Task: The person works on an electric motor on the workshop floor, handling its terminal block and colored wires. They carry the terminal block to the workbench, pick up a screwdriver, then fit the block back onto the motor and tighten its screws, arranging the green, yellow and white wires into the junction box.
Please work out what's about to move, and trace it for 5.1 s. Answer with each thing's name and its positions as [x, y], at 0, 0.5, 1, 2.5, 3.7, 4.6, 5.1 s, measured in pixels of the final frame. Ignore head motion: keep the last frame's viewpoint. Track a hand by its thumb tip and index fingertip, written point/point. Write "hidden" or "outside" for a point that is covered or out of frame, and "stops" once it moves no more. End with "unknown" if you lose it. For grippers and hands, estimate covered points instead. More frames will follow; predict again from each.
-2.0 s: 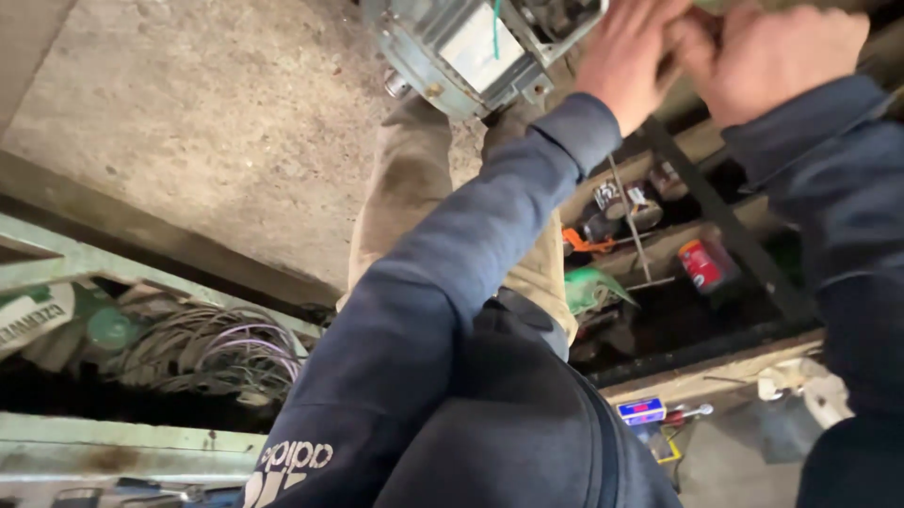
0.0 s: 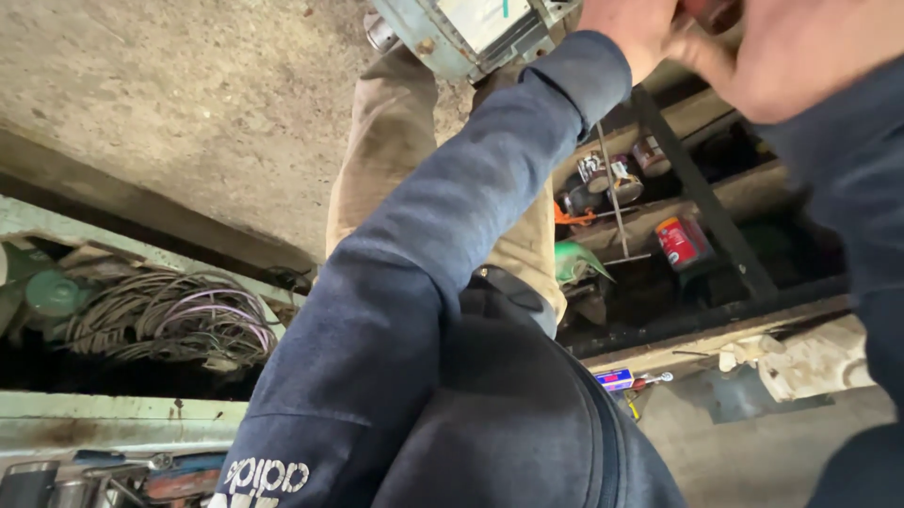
red-handled screwdriver: [710, 14] hidden hidden outside outside outside outside
right hand: [702, 34]/[722, 24] [718, 15]/[764, 4] outside outside outside outside outside

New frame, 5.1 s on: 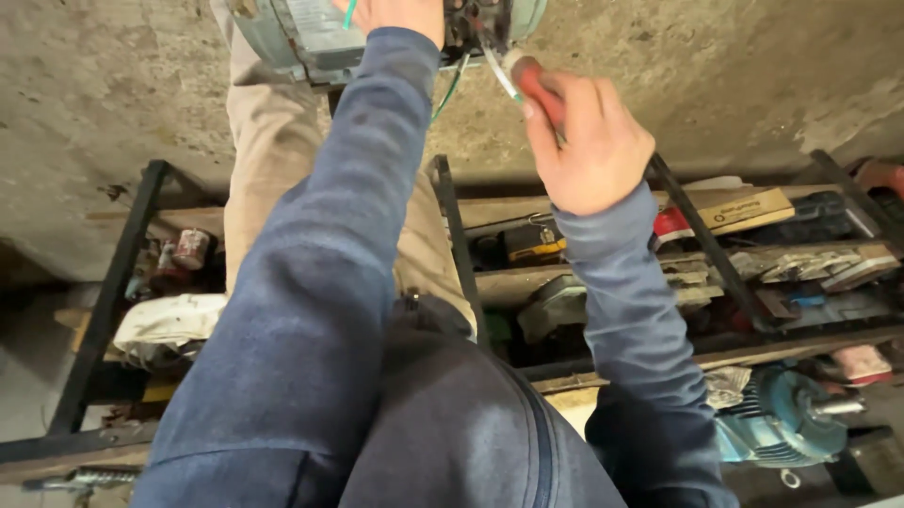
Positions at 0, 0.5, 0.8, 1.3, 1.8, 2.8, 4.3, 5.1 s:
red-handled screwdriver: [528, 78] [491, 100] [481, 84] [482, 74] [471, 70] [491, 66] [521, 122] [469, 109]
right hand: [530, 103]/[548, 81] [494, 127]/[521, 104] [482, 112]/[504, 90] [486, 108]/[506, 83] [479, 112]/[491, 79] [505, 93]/[535, 62] [574, 117]/[547, 141] [456, 141]/[503, 132]

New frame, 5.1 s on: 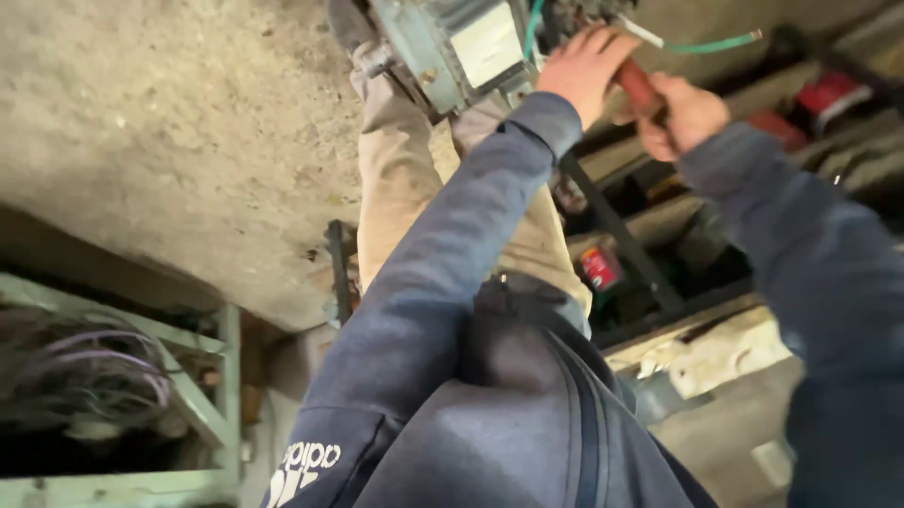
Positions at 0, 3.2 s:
red-handled screwdriver: [633, 82] [618, 60]
left hand: [618, 88]/[637, 45] [613, 66]/[605, 57]
right hand: [641, 111]/[677, 88] [624, 66]/[632, 55]

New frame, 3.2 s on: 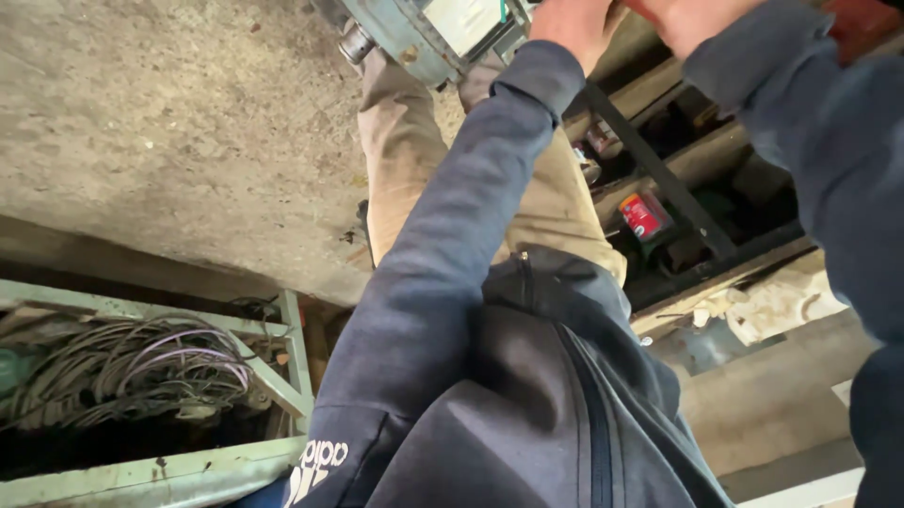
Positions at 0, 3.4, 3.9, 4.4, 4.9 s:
red-handled screwdriver: [629, 6] outside outside outside hidden
right hand: [630, 22]/[641, 4] [749, 7]/outside outside outside outside

